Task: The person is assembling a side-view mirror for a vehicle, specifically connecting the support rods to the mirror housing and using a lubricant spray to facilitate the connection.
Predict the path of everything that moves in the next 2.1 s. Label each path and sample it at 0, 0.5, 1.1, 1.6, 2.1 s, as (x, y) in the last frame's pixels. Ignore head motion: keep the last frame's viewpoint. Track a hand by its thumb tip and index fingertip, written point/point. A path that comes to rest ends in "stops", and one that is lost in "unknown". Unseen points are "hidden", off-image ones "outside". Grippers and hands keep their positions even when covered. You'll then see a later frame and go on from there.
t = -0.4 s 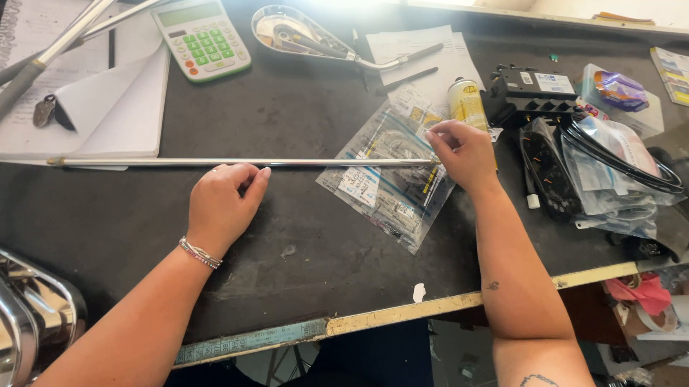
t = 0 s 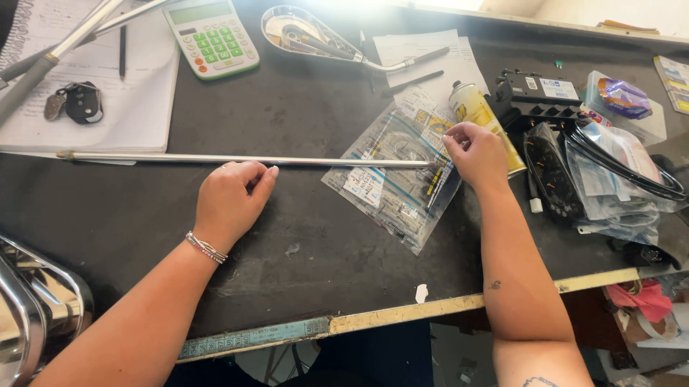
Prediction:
left hand: (273, 172)/(266, 181) (274, 175)/(266, 180) (269, 175)/(271, 159) (268, 179)/(273, 176) (281, 186)/(284, 164)
right hand: (445, 140)/(448, 136) (435, 147)/(439, 132) (438, 150)/(453, 125) (432, 153)/(445, 127) (396, 175)/(396, 146)

